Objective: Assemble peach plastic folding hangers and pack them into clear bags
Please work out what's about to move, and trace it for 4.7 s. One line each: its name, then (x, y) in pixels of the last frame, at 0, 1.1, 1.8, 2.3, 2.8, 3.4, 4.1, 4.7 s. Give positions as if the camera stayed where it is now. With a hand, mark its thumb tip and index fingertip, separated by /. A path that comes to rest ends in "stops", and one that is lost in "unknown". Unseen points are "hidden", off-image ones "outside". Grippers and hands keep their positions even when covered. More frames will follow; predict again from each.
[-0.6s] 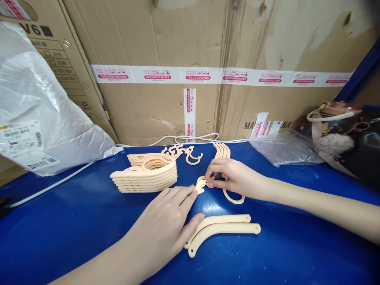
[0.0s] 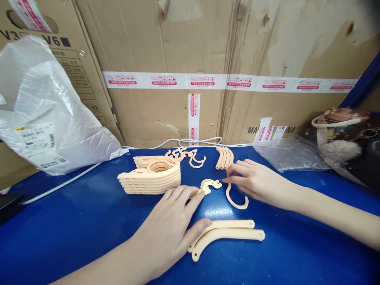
peach plastic hanger hook: (232, 202) (242, 176) (242, 175) (241, 176) (240, 178) (240, 177) (238, 170) (236, 172)
peach curved hanger arm: (227, 234) (227, 234) (227, 234) (234, 229) (239, 234) (192, 206) (203, 197) (211, 198)
left hand: (209, 219)/(209, 195) (218, 224)/(213, 199) (214, 246)/(206, 243) (211, 240)/(208, 244) (214, 231)/(208, 238) (208, 185)/(202, 210) (213, 201)/(212, 213) (217, 205)/(222, 207)
right hand: (234, 182)/(224, 182) (232, 191)/(230, 196) (234, 189)/(232, 193) (232, 190)/(231, 195) (233, 192)/(233, 198) (233, 192)/(228, 198) (231, 178)/(229, 182) (233, 180)/(228, 172)

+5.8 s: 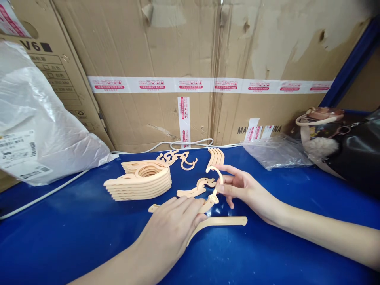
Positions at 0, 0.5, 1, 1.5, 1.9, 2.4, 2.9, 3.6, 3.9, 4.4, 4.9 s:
peach plastic hanger hook: (220, 178) (222, 176) (222, 178) (220, 188) (199, 177) (197, 174) (197, 177) (199, 180) (199, 182) (206, 186) (211, 192)
peach curved hanger arm: (203, 207) (203, 207) (204, 208) (190, 212) (179, 234) (174, 234) (173, 237) (173, 239) (175, 236) (186, 230) (195, 221)
peach curved hanger arm: (216, 221) (216, 221) (216, 221) (216, 221) (207, 224) (216, 204) (215, 209) (212, 212) (210, 214) (213, 219) (221, 211)
left hand: (207, 211)/(208, 214) (204, 215)/(203, 215) (202, 215)/(203, 217) (199, 210)/(199, 217) (206, 212)/(195, 214) (201, 194)/(207, 201) (200, 197)/(207, 197) (205, 204)/(211, 206) (205, 205)/(205, 223) (204, 208)/(200, 238) (206, 222)/(197, 233)
right hand: (216, 188)/(210, 169) (216, 184)/(211, 161) (216, 187)/(210, 166) (210, 211)/(203, 183) (213, 217)/(210, 222) (219, 211)/(210, 206) (216, 215)/(209, 210) (215, 220)/(205, 212) (215, 221)/(208, 219) (215, 225)/(218, 227) (214, 221)/(224, 210)

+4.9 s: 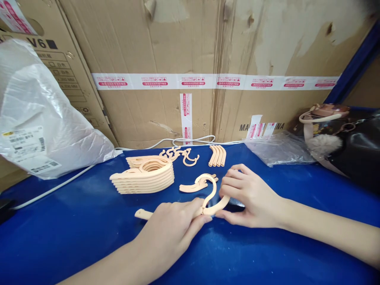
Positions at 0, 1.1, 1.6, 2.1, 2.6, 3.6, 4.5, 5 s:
peach plastic hanger hook: (213, 185) (213, 201) (222, 176) (227, 177) (224, 175) (224, 171) (221, 174) (221, 175)
peach curved hanger arm: (198, 212) (203, 216) (225, 213) (234, 203) (218, 204) (216, 202) (215, 206) (214, 205)
peach curved hanger arm: (223, 203) (215, 177) (220, 166) (224, 173) (225, 173) (226, 167) (223, 169) (224, 169)
peach notched hanger end piece: (196, 186) (196, 186) (196, 186) (197, 183) (199, 190) (197, 198) (199, 207) (200, 207)
left hand: (208, 213)/(199, 224) (215, 222)/(213, 210) (209, 220)/(220, 200) (205, 214)/(205, 185) (182, 201)/(197, 187) (199, 202)/(197, 214) (203, 209)/(200, 207) (199, 210)/(195, 210)
right hand: (216, 212)/(226, 203) (218, 201)/(212, 198) (229, 175)/(229, 180) (232, 172)/(232, 175) (221, 207)/(227, 209) (221, 207)/(211, 198) (221, 212)/(208, 201) (221, 211)/(208, 201)

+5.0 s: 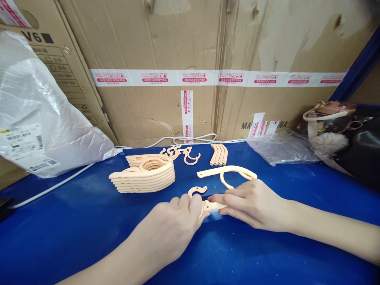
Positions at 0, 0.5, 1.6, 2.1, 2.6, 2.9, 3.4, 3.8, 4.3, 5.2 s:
peach plastic hanger hook: (223, 174) (221, 181) (222, 176) (218, 167) (217, 181) (218, 177) (217, 176) (219, 173) (220, 172) (216, 197)
peach curved hanger arm: (217, 206) (217, 209) (219, 210) (223, 197) (232, 221) (228, 209) (232, 225) (229, 219) (226, 220) (235, 225)
peach curved hanger arm: (227, 169) (225, 177) (224, 171) (220, 163) (217, 176) (218, 172) (219, 170) (222, 167) (224, 166) (210, 186)
peach notched hanger end piece: (202, 208) (201, 210) hidden (192, 210) hidden hidden hidden (212, 190) (215, 193) hidden
left hand: (201, 210)/(197, 211) (204, 211)/(193, 215) (205, 216)/(201, 219) (198, 207)/(192, 212) (212, 237)/(199, 238) (204, 218)/(198, 215) (203, 246)/(200, 249) (192, 217)/(211, 224) (207, 227)/(212, 227) (200, 239)/(222, 245)
right hand: (224, 212)/(210, 201) (223, 216)/(208, 209) (222, 218)/(211, 204) (228, 168)/(233, 172) (226, 178)/(229, 178) (227, 174)/(231, 176) (231, 177)/(231, 179) (230, 174)/(227, 172) (231, 174)/(219, 165) (225, 193)/(210, 186)

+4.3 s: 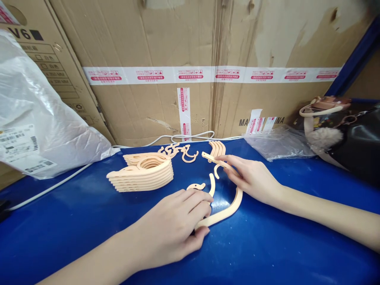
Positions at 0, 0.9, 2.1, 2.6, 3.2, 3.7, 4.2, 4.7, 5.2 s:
peach plastic hanger hook: (217, 168) (213, 193) (226, 215) (223, 210) (210, 203) (196, 195) hidden hidden hidden
peach curved hanger arm: (223, 215) (231, 219) (250, 261) (225, 248) (193, 237) (198, 176) (175, 189) stops
peach curved hanger arm: (221, 162) (207, 182) (240, 215) (234, 214) (216, 214) (202, 210) (213, 205) (215, 198) (217, 194)
peach notched hanger end piece: (212, 188) hidden (208, 218) (209, 206) (207, 191) (199, 180) (199, 178) (199, 175) (199, 172)
peach notched hanger end piece: (192, 187) (192, 187) (186, 196) (210, 146) (236, 169) (233, 178) (227, 181) (228, 185) (232, 185)
left hand: (205, 222)/(209, 222) (198, 234)/(219, 238) (230, 252)/(240, 249) (215, 248)/(215, 220) (199, 197)/(197, 199) (184, 187)/(186, 190) (221, 215)/(216, 194) (214, 203)/(212, 203) (214, 199)/(213, 201)
right hand: (228, 170)/(216, 161) (222, 188)/(207, 182) (205, 188)/(200, 183) (231, 143)/(230, 148) (224, 178)/(222, 169) (226, 182)/(221, 179) (226, 184)/(218, 183) (228, 188)/(228, 196) (225, 196)/(231, 201)

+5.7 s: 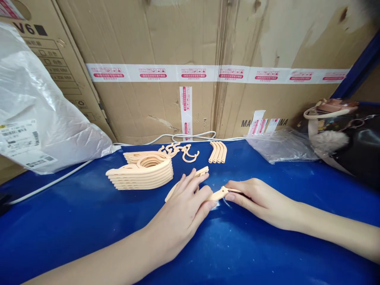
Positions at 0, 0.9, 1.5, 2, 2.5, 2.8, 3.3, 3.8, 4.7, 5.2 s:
peach plastic hanger hook: hidden hidden hidden (201, 191) (204, 188) (209, 192) (222, 200) (215, 199) (206, 171) (142, 147)
peach curved hanger arm: (173, 191) (175, 191) (174, 192) (199, 173) (196, 171) (196, 172) (207, 215) (223, 225) (213, 196) (148, 161)
peach curved hanger arm: (216, 196) (218, 200) (218, 203) (215, 221) (223, 226) (219, 212) (231, 204) (227, 196) (219, 165) (149, 143)
peach notched hanger end piece: hidden hidden hidden (201, 176) (198, 174) (199, 176) (203, 187) (203, 212) (199, 188) (129, 157)
peach notched hanger end piece: (234, 190) (235, 198) (237, 202) (235, 201) (230, 216) (226, 202) (221, 184) (209, 195) (157, 164) (130, 148)
left hand: (213, 200)/(213, 206) (215, 205)/(214, 210) (216, 209)/(215, 215) (196, 199)/(206, 189) (205, 196)/(205, 187) (203, 191)/(206, 189) (199, 199)/(212, 195) (216, 232)/(220, 186) (210, 199)/(210, 162) (141, 163)/(142, 138)
right hand: (224, 194)/(228, 205) (229, 203)/(225, 198) (229, 206)/(228, 204) (246, 216)/(234, 220) (236, 234)/(228, 221) (238, 204)/(223, 209) (232, 186)/(228, 185) (228, 214)/(214, 189) (238, 166)/(238, 192) (226, 209)/(212, 187)

